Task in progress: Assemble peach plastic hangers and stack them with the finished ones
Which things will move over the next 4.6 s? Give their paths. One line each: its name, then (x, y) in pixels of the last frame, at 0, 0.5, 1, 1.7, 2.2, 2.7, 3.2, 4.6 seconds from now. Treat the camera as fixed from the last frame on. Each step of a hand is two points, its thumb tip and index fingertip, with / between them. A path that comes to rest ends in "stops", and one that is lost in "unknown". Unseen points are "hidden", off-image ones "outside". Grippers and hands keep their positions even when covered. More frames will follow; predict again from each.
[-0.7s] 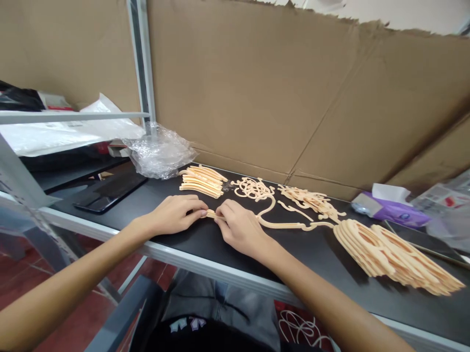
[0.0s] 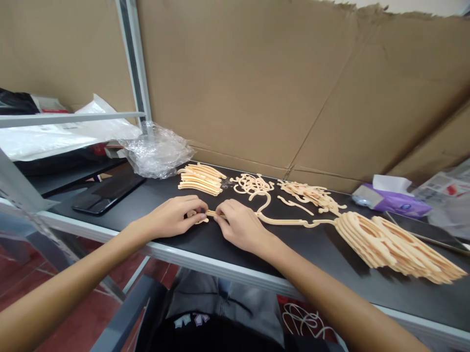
peach folding plastic hanger: (260, 216) (262, 220) (263, 222) (266, 219) (264, 220) (264, 218) (264, 216) (251, 207)
peach notched hanger end piece: (201, 217) (206, 213) (207, 213) (211, 215) (211, 216) (211, 214) (212, 212) (191, 206)
left hand: (205, 215)/(206, 214) (205, 213)/(205, 216) (204, 213)/(207, 216) (206, 212)/(205, 219) (205, 212)/(200, 221) (203, 212)/(201, 220) (210, 210)/(205, 220) (203, 206)/(200, 207)
right hand: (218, 216)/(217, 219) (219, 217)/(220, 223) (215, 216)/(213, 212) (220, 214)/(217, 219) (220, 214)/(218, 219) (220, 213)/(218, 218) (222, 210)/(217, 215) (303, 237)/(302, 231)

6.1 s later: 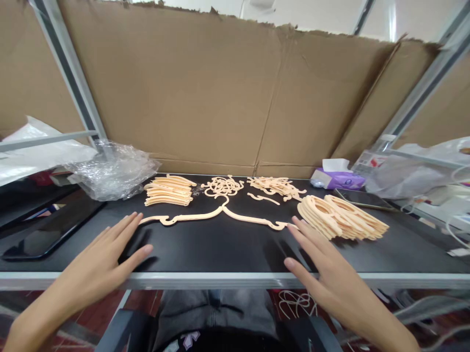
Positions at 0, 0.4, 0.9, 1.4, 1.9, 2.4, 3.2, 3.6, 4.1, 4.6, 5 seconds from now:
peach folding plastic hanger: (223, 207) (223, 207) (223, 207) (223, 207) (223, 208) (220, 230) (219, 223) (221, 222) (222, 221) (219, 228) (217, 230)
peach notched hanger end piece: (159, 219) (159, 219) (159, 219) (159, 219) (155, 218) (157, 234) (159, 237) (159, 234) (162, 233) (180, 222) (189, 235)
left hand: (149, 249)/(143, 216) (177, 284)/(170, 239) (177, 286)/(170, 239) (175, 285)/(169, 239) (182, 228)/(179, 211) (171, 236)/(168, 232) (175, 234)/(170, 234) (174, 232)/(167, 233) (179, 236)/(167, 237) (177, 244)/(183, 216) (181, 243)/(184, 233)
right hand: (287, 260)/(286, 226) (276, 278)/(283, 238) (276, 279)/(282, 240) (277, 280)/(281, 241) (263, 228)/(269, 212) (264, 230)/(268, 229) (262, 238)/(254, 218) (263, 237)/(256, 224) (262, 238)/(256, 229) (262, 238)/(254, 231) (261, 238)/(254, 232)

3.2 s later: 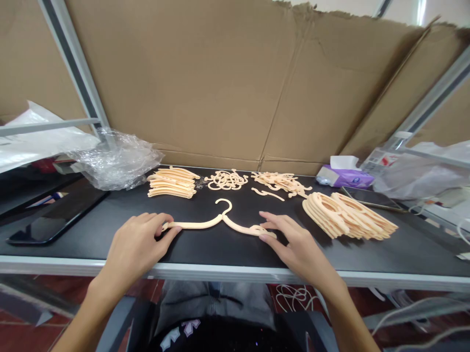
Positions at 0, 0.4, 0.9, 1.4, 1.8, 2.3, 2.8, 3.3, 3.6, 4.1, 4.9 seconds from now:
peach folding plastic hanger: (222, 216) (225, 216) (226, 215) (222, 221) (221, 223) (219, 230) (218, 232) (234, 241) (241, 233) (241, 230) (254, 214)
peach notched hanger end piece: (162, 228) (161, 225) (165, 224) (183, 214) (191, 227) (184, 226) (191, 213) (237, 222) (245, 220) hidden hidden
left hand: (177, 225)/(172, 225) (177, 224)/(170, 224) (182, 227)/(170, 228) (180, 235)/(185, 208) (184, 235)/(186, 225) (178, 229)/(185, 220) (184, 234)/(192, 222) (235, 273)/(243, 221) (240, 249)/(250, 222) (232, 236)/(250, 221) (237, 229)/(241, 223)
right hand: (266, 233)/(258, 213) (267, 232)/(260, 219) (266, 233)/(260, 223) (266, 233)/(257, 226) (265, 233)/(257, 226) (264, 234)/(255, 229) (264, 236)/(254, 231) (258, 239)/(246, 233) (259, 239)/(248, 235) (255, 243)/(249, 221) (255, 247)/(248, 227)

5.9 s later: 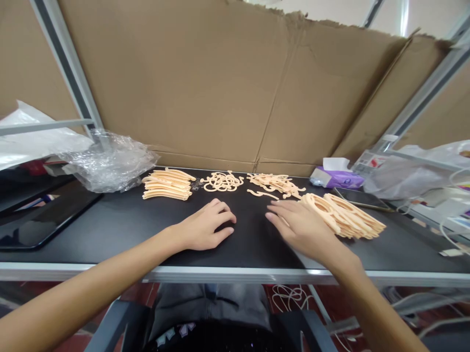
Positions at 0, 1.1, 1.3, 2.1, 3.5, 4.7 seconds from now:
peach plastic hanger hook: hidden hidden (221, 187) (233, 175) (227, 173) (216, 180)
curved peach hanger arm: hidden hidden (165, 178) (170, 177) (202, 191) (195, 196)
curved peach hanger arm: hidden hidden hidden (172, 180) (213, 199) (210, 219)
left hand: (233, 229)/(235, 226) (158, 188)/(169, 180) (157, 187)/(167, 180) (170, 184)/(175, 184) (213, 201)/(213, 198) (208, 199)/(206, 199)
right hand: (270, 214)/(267, 209) (217, 190)/(219, 193) (220, 190)/(220, 193) (233, 171)/(229, 176) (234, 167)/(230, 173) (217, 174)/(213, 176)

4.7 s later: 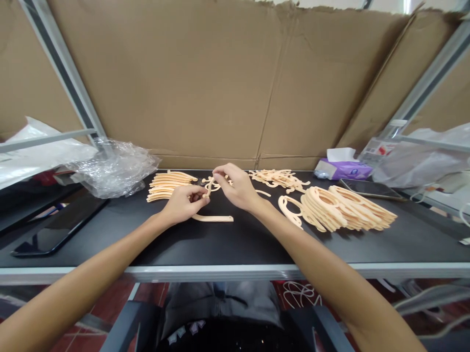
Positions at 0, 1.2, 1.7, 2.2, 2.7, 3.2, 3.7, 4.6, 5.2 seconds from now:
peach plastic hanger hook: (216, 179) (211, 177) (205, 170) (198, 184) (198, 191) (201, 198) (205, 201) (204, 193) (200, 190)
curved peach hanger arm: (197, 197) (193, 193) (188, 192) (189, 194) (189, 195) (189, 200) (190, 199) stops
curved peach hanger arm: (212, 218) (219, 198) (217, 194) (218, 193) (218, 192) (218, 198) (219, 196) (220, 192) (218, 191)
left hand: (209, 199)/(208, 199) (210, 194)/(210, 195) (207, 188)/(205, 193) (206, 194)/(204, 192) (203, 192)/(205, 190) (205, 198)/(208, 199) (204, 201)/(209, 205) (207, 194)/(209, 193) (203, 192)/(206, 188)
right hand: (216, 174)/(213, 176) (217, 201)/(211, 191) (215, 194)/(216, 203) (217, 194)/(221, 204) (216, 193)/(213, 197) (217, 196)/(217, 202) (217, 198)/(220, 201) (218, 192)/(222, 196) (217, 192)/(219, 195)

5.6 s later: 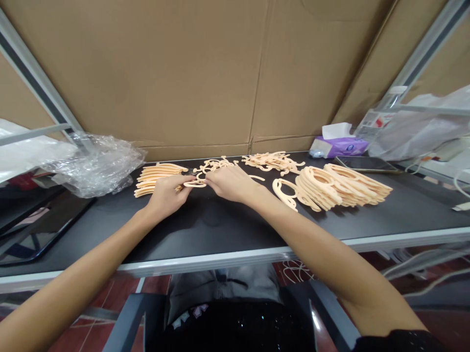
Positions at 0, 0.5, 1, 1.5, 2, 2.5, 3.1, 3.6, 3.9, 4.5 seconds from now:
peach plastic hanger hook: (193, 185) (191, 186) (200, 203) (194, 181) (196, 183) (195, 182) (198, 184) (200, 187) (201, 188) (205, 190)
curved peach hanger arm: (207, 181) (207, 184) (207, 187) (210, 182) (209, 185) (209, 185) (210, 187) (210, 190) (210, 190) hidden
left hand: (192, 183)/(196, 181) (192, 185)/(197, 184) (201, 195)/(208, 198) (197, 185)/(197, 184) (198, 188)/(200, 186) (197, 186)/(198, 187) (197, 190)/(200, 191) (196, 192)/(198, 196) stops
right hand: (207, 181)/(211, 185) (207, 183)/(210, 185) (207, 186)/(212, 188) (211, 181)/(214, 186) (211, 184)/(213, 187) (211, 184)/(213, 186) (211, 186)/(213, 189) (211, 188)/(215, 190) (216, 188)/(215, 190) (215, 191)/(214, 191)

